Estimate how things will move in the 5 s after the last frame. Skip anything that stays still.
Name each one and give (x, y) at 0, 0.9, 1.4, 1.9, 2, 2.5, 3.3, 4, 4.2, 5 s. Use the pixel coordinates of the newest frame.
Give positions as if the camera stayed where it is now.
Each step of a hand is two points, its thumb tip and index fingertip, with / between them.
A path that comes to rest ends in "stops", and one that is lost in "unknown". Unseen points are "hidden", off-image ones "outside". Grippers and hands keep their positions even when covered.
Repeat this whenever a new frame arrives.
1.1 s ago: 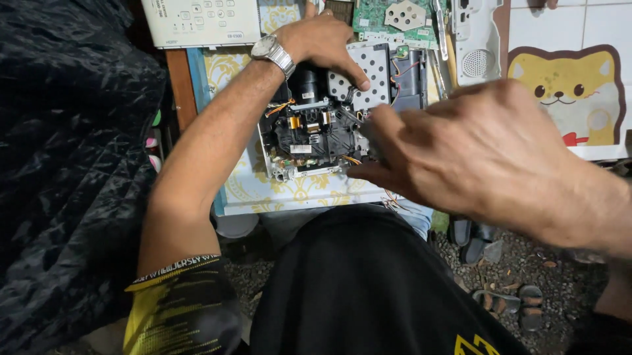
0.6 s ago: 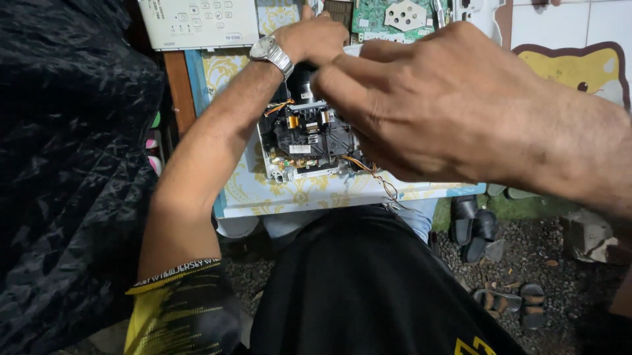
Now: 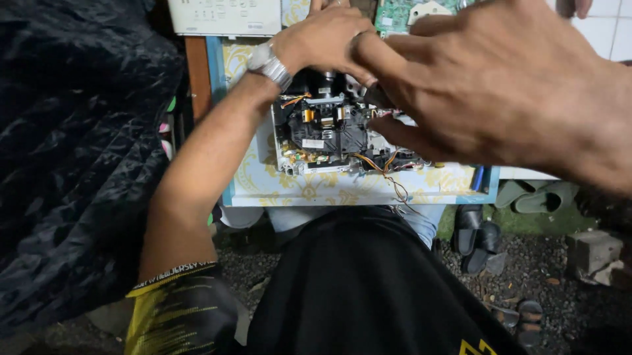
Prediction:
black-handled screwdriver: (375, 96) (396, 85) (376, 81) (382, 89) (380, 89) (369, 88) (429, 134) (455, 154) (462, 148) (455, 160)
bundle of orange, yellow and black wires: (383, 173) (383, 173) (383, 173) (383, 173) (383, 173) (383, 173) (383, 173) (383, 173) (383, 173) (363, 155)
left hand: (373, 81)/(373, 35) (295, 143)/(270, 127) (300, 142)/(279, 131) (304, 142)/(274, 127) (306, 149)/(277, 131) (318, 155)/(313, 147) (295, 159)/(288, 151) (360, 152)/(360, 153) (357, 153)/(355, 152) (359, 159)/(353, 155)
right hand: (370, 112)/(421, 62) (386, 96)/(401, 51) (367, 85)/(396, 22) (388, 124)/(387, 63) (392, 105)/(387, 80) (361, 93)/(367, 66) unknown

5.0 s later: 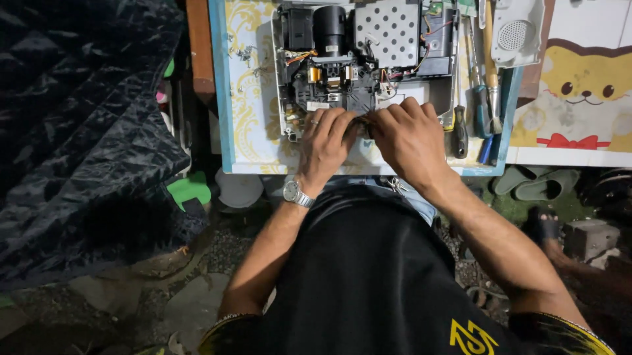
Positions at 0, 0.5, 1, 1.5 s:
left hand: (360, 122)/(355, 117) (358, 123)/(353, 116) (342, 115)/(353, 114) (348, 120)/(353, 120)
right hand: (375, 133)/(379, 123) (363, 129)/(368, 119) (359, 120)/(370, 114) (362, 124)/(371, 116)

